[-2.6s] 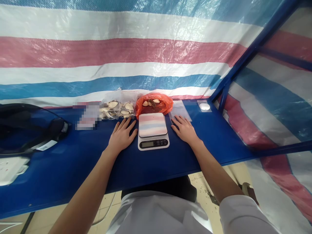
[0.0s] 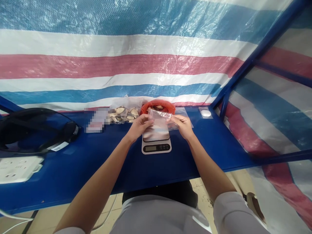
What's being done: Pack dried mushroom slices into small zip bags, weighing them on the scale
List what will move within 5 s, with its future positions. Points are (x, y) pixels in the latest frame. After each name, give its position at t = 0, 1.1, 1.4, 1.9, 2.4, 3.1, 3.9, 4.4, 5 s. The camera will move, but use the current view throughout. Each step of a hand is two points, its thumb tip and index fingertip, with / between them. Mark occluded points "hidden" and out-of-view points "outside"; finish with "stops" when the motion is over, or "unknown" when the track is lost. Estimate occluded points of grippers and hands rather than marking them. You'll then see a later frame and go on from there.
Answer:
small clear zip bag: (158, 124) (149, 130) (150, 129) (147, 129) (149, 126) (153, 120) (154, 116) (152, 119) (151, 118)
left hand: (155, 121)/(153, 120) (147, 117)/(146, 116) (147, 114)/(145, 121) (150, 115)/(149, 120) (151, 117)/(150, 122) (161, 127)/(149, 104) (159, 120)/(153, 105) (159, 121)/(154, 106) (161, 122)/(153, 105)
right hand: (170, 118)/(168, 120) (154, 117)/(153, 117) (157, 116)/(155, 116) (154, 120)/(152, 121) (155, 118)/(153, 119) (156, 113)/(155, 115) (160, 108)/(157, 109) (152, 112)/(154, 116) (152, 112)/(151, 114)

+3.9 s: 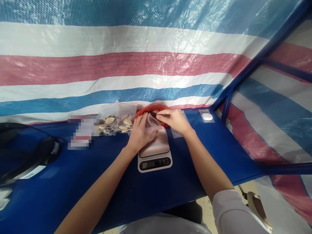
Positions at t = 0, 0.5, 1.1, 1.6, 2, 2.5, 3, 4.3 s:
small clear zip bag: (151, 127) (149, 130) (148, 129) (144, 126) (140, 126) (142, 126) (142, 125) (147, 132)
left hand: (157, 130)/(149, 113) (157, 131)/(151, 114) (159, 132)/(149, 113) (153, 125)/(147, 115) (148, 122)/(143, 113) (149, 124)/(145, 114) (150, 123)/(145, 115) (155, 130)/(153, 117)
right hand: (157, 117)/(154, 118) (148, 123)/(151, 127) (149, 122)/(147, 125) (156, 116)/(153, 115) (157, 116)/(153, 115) (148, 115)/(152, 115) (152, 115)/(151, 115) unknown

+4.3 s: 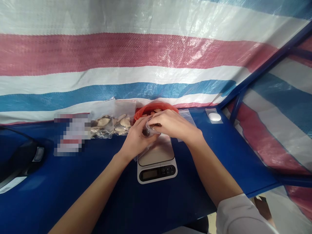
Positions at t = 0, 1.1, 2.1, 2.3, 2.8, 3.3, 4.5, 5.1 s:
small clear zip bag: (148, 135) (142, 128) (143, 129) (144, 130) (145, 130) (146, 137) (142, 130) (142, 130)
pale dried mushroom slice: hidden hidden (158, 113) (157, 114) (153, 115) (146, 129) hidden hidden
left hand: (158, 133)/(156, 118) (151, 126)/(146, 113) (152, 126)/(148, 114) (153, 127)/(148, 114) (155, 129)/(151, 114) (156, 133)/(155, 116) (151, 126)/(147, 113) (151, 126)/(147, 114)

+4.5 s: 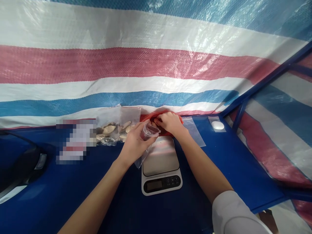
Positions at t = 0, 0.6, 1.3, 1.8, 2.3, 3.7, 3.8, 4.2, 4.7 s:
small clear zip bag: (148, 138) (148, 138) (152, 140) (151, 146) (150, 142) (144, 138) (144, 138) (147, 139) (150, 143)
pale dried mushroom slice: (157, 121) (157, 122) (160, 127) (154, 138) hidden hidden hidden hidden hidden
brown dried mushroom slice: hidden hidden hidden hidden hidden hidden (154, 123) (162, 124) (151, 132)
left hand: (157, 134)/(153, 121) (157, 135)/(153, 121) (162, 139)/(157, 122) (163, 144)/(162, 126) (162, 139)/(157, 121) (154, 133)/(151, 119) (154, 133)/(150, 120) (157, 135)/(154, 120) (160, 138)/(160, 129)
right hand: (155, 120)/(159, 123) (156, 121)/(158, 125) (163, 131)/(157, 127) (161, 139)/(162, 146) (161, 132)/(154, 132) (151, 124)/(150, 125) (152, 124)/(150, 125) (160, 125)/(160, 122) (154, 131)/(150, 134)

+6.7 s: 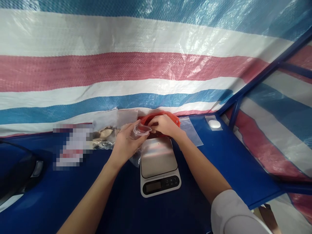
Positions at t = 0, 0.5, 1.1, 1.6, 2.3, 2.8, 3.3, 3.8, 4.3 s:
small clear zip bag: (139, 139) (147, 144) (145, 145) (149, 145) (162, 151) (161, 149) (160, 144) stops
left hand: (149, 133)/(143, 121) (157, 139)/(156, 131) (156, 139)/(153, 123) (160, 141)/(154, 122) (155, 160)/(153, 145) (144, 158)/(143, 144) (136, 163)/(134, 148) stops

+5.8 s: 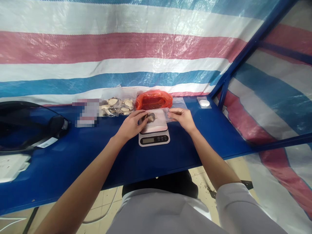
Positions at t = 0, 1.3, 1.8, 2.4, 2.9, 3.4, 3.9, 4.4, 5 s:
small clear zip bag: (156, 118) (152, 112) (154, 115) (153, 118) (153, 119) (154, 119) stops
left hand: (148, 119)/(149, 113) (151, 96)/(149, 99) (152, 97)/(151, 101) (149, 103)/(148, 105) (148, 104)/(147, 107) (146, 105)/(145, 108) (146, 106)/(145, 109) stops
right hand: (167, 114)/(167, 111) (165, 100)/(164, 96) (162, 98)/(162, 100) (163, 101)/(163, 106) (162, 102)/(162, 106) (161, 102)/(162, 106) (160, 104)/(160, 109) (158, 104)/(159, 108) (158, 105)/(158, 110)

